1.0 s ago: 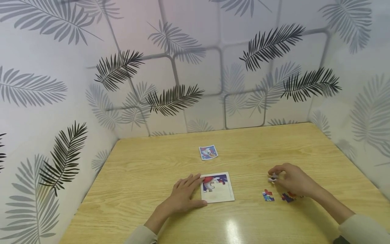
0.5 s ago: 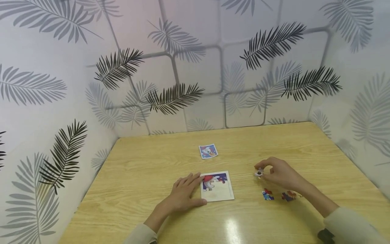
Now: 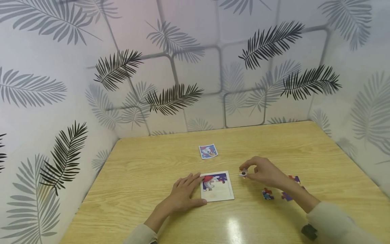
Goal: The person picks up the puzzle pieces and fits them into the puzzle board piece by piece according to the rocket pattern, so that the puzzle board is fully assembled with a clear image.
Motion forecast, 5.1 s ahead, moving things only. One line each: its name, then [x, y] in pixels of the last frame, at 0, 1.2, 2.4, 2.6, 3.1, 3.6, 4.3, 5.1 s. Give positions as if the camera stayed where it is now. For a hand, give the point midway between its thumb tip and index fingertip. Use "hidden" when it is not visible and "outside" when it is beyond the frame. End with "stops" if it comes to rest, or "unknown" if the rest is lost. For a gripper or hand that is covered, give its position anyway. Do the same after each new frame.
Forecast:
white puzzle piece with black spot: [243, 174] [221, 179] [215, 186] stops
right hand: [241, 169] [222, 175] [215, 181] [215, 181] [215, 182] [226, 175] [251, 171] [278, 173]

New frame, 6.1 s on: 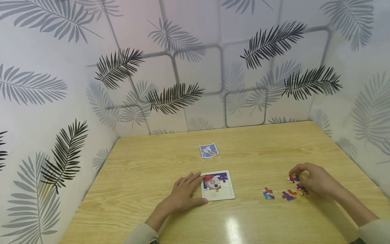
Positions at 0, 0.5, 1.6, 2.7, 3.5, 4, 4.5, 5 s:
red and purple puzzle piece: [294, 178] [282, 175] [245, 174] [225, 182] stops
right hand: [287, 175] [276, 171] [243, 172] [225, 179] stops

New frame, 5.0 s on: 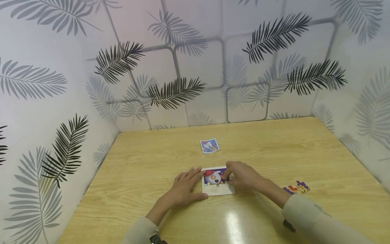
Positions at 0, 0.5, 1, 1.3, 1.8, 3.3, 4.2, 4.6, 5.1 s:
light blue and red puzzle piece: [269, 191] [269, 191] [269, 191] [269, 191] [269, 191] [263, 183] [233, 180] [222, 182] [215, 184]
right hand: [224, 176] [223, 176] [226, 174] [231, 170] [246, 173] [258, 179] [232, 177] [223, 178] [215, 180]

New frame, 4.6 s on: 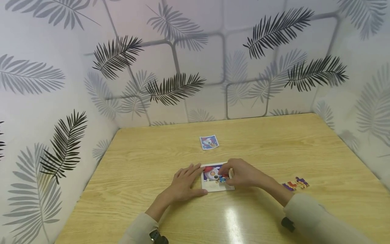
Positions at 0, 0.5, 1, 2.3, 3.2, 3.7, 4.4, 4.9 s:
light blue and red puzzle piece: [222, 179] [215, 180] [209, 184] stops
right hand: [222, 174] [215, 177] [210, 179] [207, 180] [207, 181] [209, 179] [229, 170] [246, 171]

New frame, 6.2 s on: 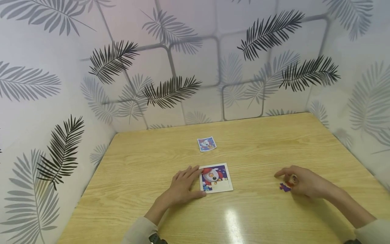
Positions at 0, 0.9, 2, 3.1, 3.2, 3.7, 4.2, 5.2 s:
purple and orange puzzle piece: [285, 186] [277, 180] [245, 178] [222, 180] [220, 181] [216, 184] stops
right hand: [277, 178] [268, 176] [241, 174] [220, 176] [219, 176] [215, 180] stops

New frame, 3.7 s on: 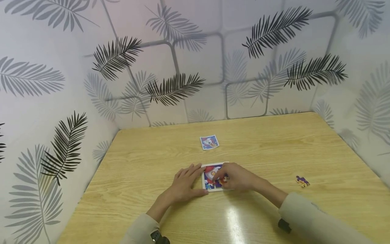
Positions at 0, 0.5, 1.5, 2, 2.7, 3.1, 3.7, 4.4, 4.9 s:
purple and yellow puzzle piece: [303, 182] [303, 182] [303, 182] [303, 182] [303, 182] [303, 182] [303, 182] [303, 181] [295, 177]
right hand: [218, 178] [216, 179] [216, 178] [223, 179] [254, 169] [276, 171] [294, 175] [293, 177] [286, 174]

